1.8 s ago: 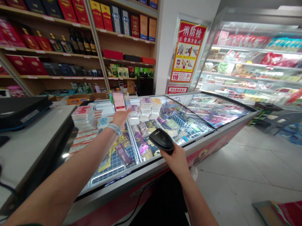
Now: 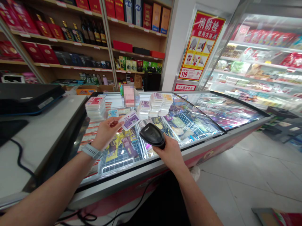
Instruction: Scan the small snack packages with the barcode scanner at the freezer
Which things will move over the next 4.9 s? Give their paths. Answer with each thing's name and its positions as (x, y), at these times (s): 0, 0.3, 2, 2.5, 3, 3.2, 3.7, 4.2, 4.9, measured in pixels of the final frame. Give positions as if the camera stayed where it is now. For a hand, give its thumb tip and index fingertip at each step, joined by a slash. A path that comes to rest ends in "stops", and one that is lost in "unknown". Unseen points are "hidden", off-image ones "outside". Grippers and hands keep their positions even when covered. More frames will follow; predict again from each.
black barcode scanner: (153, 136) (152, 135) (160, 138) (164, 139) (167, 141) (166, 140) (159, 142) stops
purple-label snack package: (130, 120) (130, 120) hidden (113, 113) stops
purple-label snack package: (145, 105) (145, 105) (145, 105) (145, 105) (145, 104) (144, 106) (136, 120) stops
right hand: (156, 146)/(157, 144) (155, 146)/(156, 144) (162, 148)/(164, 147) (166, 149)/(167, 146) (169, 150)/(169, 147) (168, 150)/(168, 148) (159, 151)/(160, 149) stops

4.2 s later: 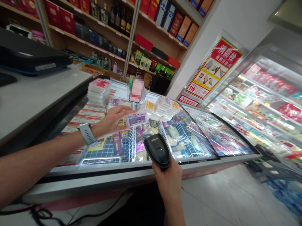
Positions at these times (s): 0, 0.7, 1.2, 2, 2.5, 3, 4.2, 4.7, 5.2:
black barcode scanner: (158, 151) (156, 149) (158, 147) (158, 138) (160, 139) (162, 138) (145, 127) stops
purple-label snack package: (137, 119) (137, 118) (136, 117) (120, 99) (119, 101) (119, 102) hidden hidden hidden
yellow-label snack package: (149, 105) (149, 105) (149, 105) (149, 105) (149, 105) (149, 105) (121, 107) (123, 107) (123, 109)
left hand: (131, 127)/(136, 112) (131, 127)/(135, 110) (131, 126)/(135, 110) (123, 107)/(114, 96) (129, 108)/(120, 102) (155, 112)/(143, 105) (115, 116)/(114, 100) (116, 116)/(116, 102) (116, 117)/(116, 102)
right hand: (155, 160)/(157, 159) (154, 159)/(157, 158) (157, 157)/(158, 157) (163, 149)/(163, 143) (164, 148)/(164, 144) (165, 149)/(165, 144) (146, 135)/(149, 134) stops

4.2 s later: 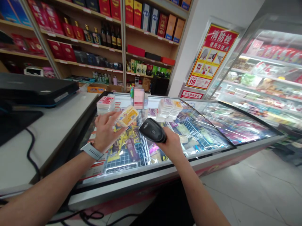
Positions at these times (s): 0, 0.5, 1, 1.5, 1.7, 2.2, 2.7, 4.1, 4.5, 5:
black barcode scanner: (153, 131) (152, 129) (152, 130) (151, 129) (151, 129) (150, 129) (165, 126) (204, 130) (225, 86) (164, 124)
yellow-label snack package: (127, 117) (129, 117) (130, 118) (129, 117) (129, 117) (129, 117) (122, 114) (125, 110) stops
purple-label snack package: (153, 112) (153, 112) (153, 112) (153, 112) (153, 112) (153, 112) (153, 112) (146, 114) (133, 114) (137, 116)
left hand: (125, 126)/(121, 112) (125, 126)/(122, 113) (125, 127)/(123, 114) (125, 126)/(122, 113) (125, 126)/(122, 113) (125, 126)/(121, 113) (126, 121)/(115, 113) (149, 119)/(142, 115) (136, 121)/(128, 110) (138, 124)/(131, 113)
right hand: (155, 138)/(157, 136) (154, 138)/(156, 136) (154, 138)/(156, 137) (153, 137)/(154, 133) (153, 137)/(154, 133) (152, 137)/(154, 133) (165, 136)/(167, 134) (200, 139)/(202, 135) (221, 94)/(227, 92) (171, 124)/(167, 121)

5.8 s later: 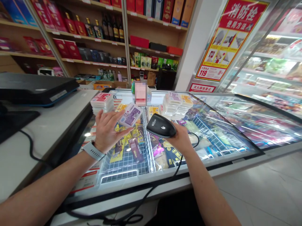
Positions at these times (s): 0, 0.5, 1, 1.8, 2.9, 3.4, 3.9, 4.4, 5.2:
black barcode scanner: (161, 126) (161, 126) (160, 127) (164, 125) (167, 124) (186, 119) (207, 117) (173, 124) (165, 128)
purple-label snack package: (130, 116) (132, 116) (132, 116) (121, 108) (119, 106) stops
yellow-label snack package: (153, 110) (153, 110) (153, 110) (153, 110) (153, 110) (153, 110) (152, 111) (140, 115) (141, 117)
left hand: (131, 128)/(125, 111) (131, 128)/(127, 112) (132, 128)/(127, 112) (125, 118)/(114, 106) unknown
right hand: (163, 135)/(164, 132) (163, 134)/(164, 131) (162, 135)/(163, 131) (165, 133)/(166, 129) (168, 132)/(171, 131) (185, 127)/(188, 124) (200, 123)/(204, 120) (176, 131)/(177, 128) (169, 134)/(169, 131)

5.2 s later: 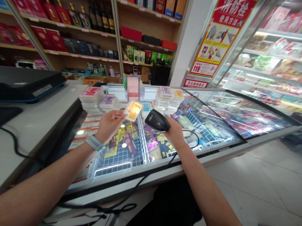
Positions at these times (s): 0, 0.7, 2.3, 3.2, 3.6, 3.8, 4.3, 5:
black barcode scanner: (157, 121) (158, 120) (191, 111) (157, 122) (157, 122) (158, 121) (159, 120) (180, 112)
yellow-label snack package: (133, 111) (127, 114) (129, 109) (129, 109) (129, 109) (129, 109) hidden hidden
blue-label snack package: (147, 107) (147, 107) hidden (138, 111) (139, 111) (135, 110) (127, 109) (123, 106)
left hand: (127, 116)/(125, 116) (125, 116)/(118, 118) unknown
right hand: (161, 127)/(161, 124) (161, 127)/(161, 124) (185, 116)/(189, 114) (160, 129)/(159, 122) (160, 129)/(159, 123) (161, 128)/(161, 123) (160, 127)/(161, 123) (177, 119)/(181, 115)

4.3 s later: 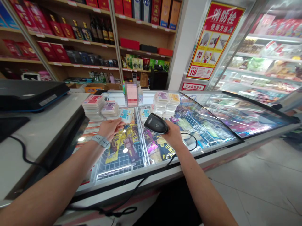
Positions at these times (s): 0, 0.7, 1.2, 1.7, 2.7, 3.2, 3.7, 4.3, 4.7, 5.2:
black barcode scanner: (156, 124) (176, 115) (196, 114) (193, 114) (157, 124) (157, 125) (158, 123) (162, 121) (164, 120) (169, 117)
purple-label snack package: (162, 96) (162, 96) (162, 96) (154, 101) (132, 114) (133, 115) (126, 114) (127, 116) (129, 114) (132, 112)
left hand: (124, 119)/(121, 122) (144, 114)/(138, 116) (165, 98)/(155, 102) unknown
right hand: (158, 130)/(159, 127) (173, 121)/(176, 118) (188, 117)/(188, 117) (186, 118)/(187, 116) (160, 130)/(161, 128) (160, 130)/(161, 128) (162, 129)/(163, 128) (165, 128)/(165, 126) (165, 126)/(168, 126) (169, 124)/(171, 120)

